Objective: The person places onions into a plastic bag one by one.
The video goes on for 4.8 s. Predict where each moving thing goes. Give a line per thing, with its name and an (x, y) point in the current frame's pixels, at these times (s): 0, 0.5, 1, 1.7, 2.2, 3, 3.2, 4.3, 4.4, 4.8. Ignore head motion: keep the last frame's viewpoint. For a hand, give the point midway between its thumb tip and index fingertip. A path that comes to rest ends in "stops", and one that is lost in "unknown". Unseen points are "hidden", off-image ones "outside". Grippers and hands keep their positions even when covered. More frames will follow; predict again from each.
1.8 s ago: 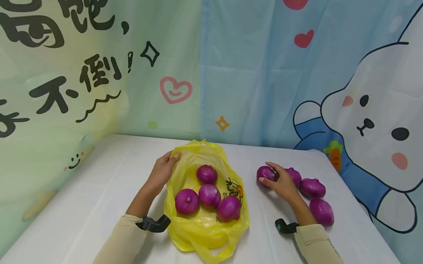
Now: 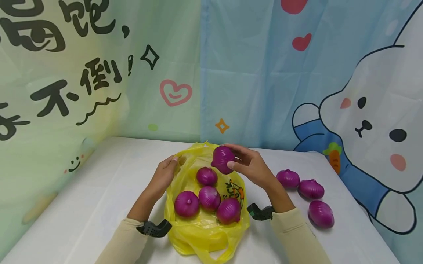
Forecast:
purple onion: (223, 159) (202, 171) (199, 175) (188, 185) stops
right hand: (231, 155) (207, 165) (202, 170) (204, 173) (215, 174) (264, 180) (281, 183) (317, 199) (317, 201) (318, 196)

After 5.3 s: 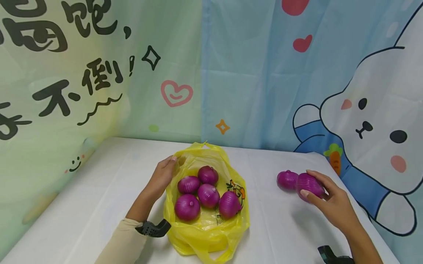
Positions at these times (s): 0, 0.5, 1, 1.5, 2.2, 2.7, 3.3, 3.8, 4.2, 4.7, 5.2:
purple onion: (310, 188) (276, 171) (238, 163) (214, 171) (219, 180) (226, 188) stops
right hand: (306, 178) (276, 164) (241, 157) (217, 165) (215, 173) (219, 172) (242, 160) (275, 159) (290, 160) (286, 166) (280, 176)

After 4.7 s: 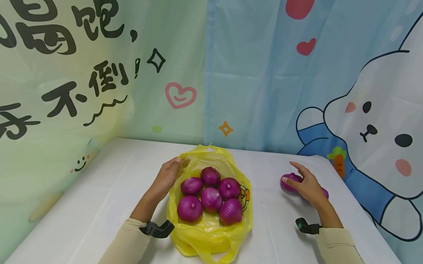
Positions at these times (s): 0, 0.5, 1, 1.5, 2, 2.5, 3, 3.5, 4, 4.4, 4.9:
purple onion: (291, 183) (284, 182) (276, 173) (263, 161) (248, 151) (221, 161) (211, 177) (217, 181) stops
right hand: (289, 169) (283, 179) (275, 170) (266, 157) (255, 150) (228, 160) (213, 174) (216, 174) (248, 163) (281, 167) (309, 170)

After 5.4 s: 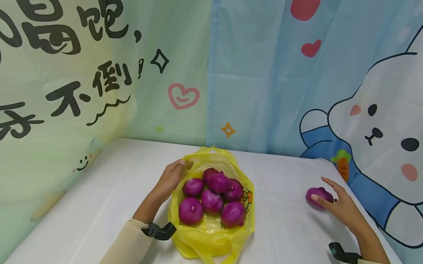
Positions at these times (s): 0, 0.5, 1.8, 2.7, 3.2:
purple onion: (319, 198) (322, 199) (274, 165) (208, 176) (201, 180)
right hand: (319, 184) (319, 194) (278, 164) (215, 173) (206, 178)

